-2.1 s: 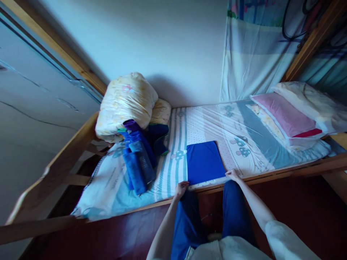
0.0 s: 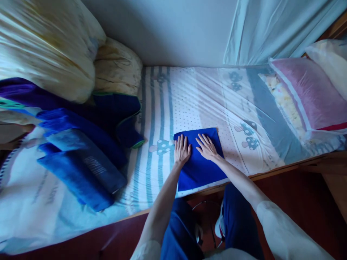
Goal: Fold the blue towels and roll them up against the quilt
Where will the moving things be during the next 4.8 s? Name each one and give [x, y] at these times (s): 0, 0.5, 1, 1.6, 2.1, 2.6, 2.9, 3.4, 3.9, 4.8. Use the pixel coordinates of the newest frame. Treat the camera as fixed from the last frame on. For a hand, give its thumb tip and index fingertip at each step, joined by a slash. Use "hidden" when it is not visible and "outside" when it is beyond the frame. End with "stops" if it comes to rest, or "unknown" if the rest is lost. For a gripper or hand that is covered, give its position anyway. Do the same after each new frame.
left hand: [189, 144]/[185, 135] [194, 157]/[189, 147] [195, 171]/[189, 161] [180, 192]/[176, 183] [180, 193]/[179, 186] [179, 188]/[178, 187] [180, 189]/[177, 187] [179, 193]/[180, 190] [181, 196]/[182, 189] [177, 190]/[178, 185]
right hand: [200, 144]/[200, 134] [205, 153]/[205, 142] [208, 167]/[210, 155] [230, 178]/[230, 169] [229, 175]/[229, 172] [229, 174]/[229, 173] [229, 175]/[229, 173] [231, 177]/[227, 175] [231, 181]/[227, 176] [230, 177]/[227, 172]

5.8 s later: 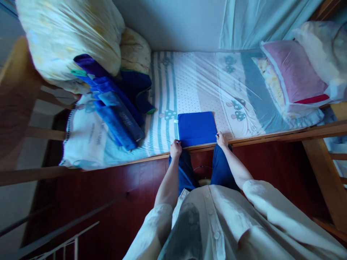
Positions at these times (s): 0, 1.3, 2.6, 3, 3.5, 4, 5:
left hand: [179, 142]/[179, 141] [182, 142]/[183, 139] [182, 148]/[184, 143] [181, 144]/[182, 140] [179, 140]/[179, 139] [178, 141]/[179, 140] [185, 146]/[185, 137]
right hand: [216, 135]/[216, 134] [216, 135]/[214, 133] [216, 141]/[213, 138] [215, 139]/[213, 135] [215, 135]/[215, 133] [215, 135]/[216, 134] [213, 142]/[210, 136]

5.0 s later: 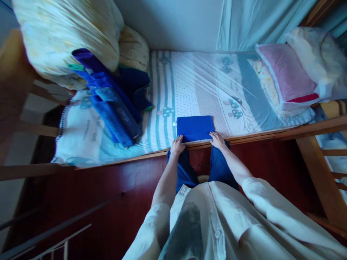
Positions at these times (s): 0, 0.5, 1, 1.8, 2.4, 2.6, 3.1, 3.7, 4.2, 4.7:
left hand: [184, 143]/[184, 135] [181, 141]/[185, 134] [181, 145]/[185, 139] [177, 138]/[177, 138] [176, 139]/[175, 138] [176, 139]/[175, 138] [177, 139]/[178, 137] [183, 143]/[180, 135] [178, 140]/[179, 135] [174, 137]/[174, 135]
right hand: [211, 139]/[208, 133] [214, 137]/[209, 131] [216, 140]/[211, 135] [215, 133]/[216, 132] [215, 134]/[215, 134] [214, 134]/[215, 135] [216, 134]/[214, 131] [209, 139]/[210, 131] [214, 135]/[212, 130] [213, 131]/[213, 129]

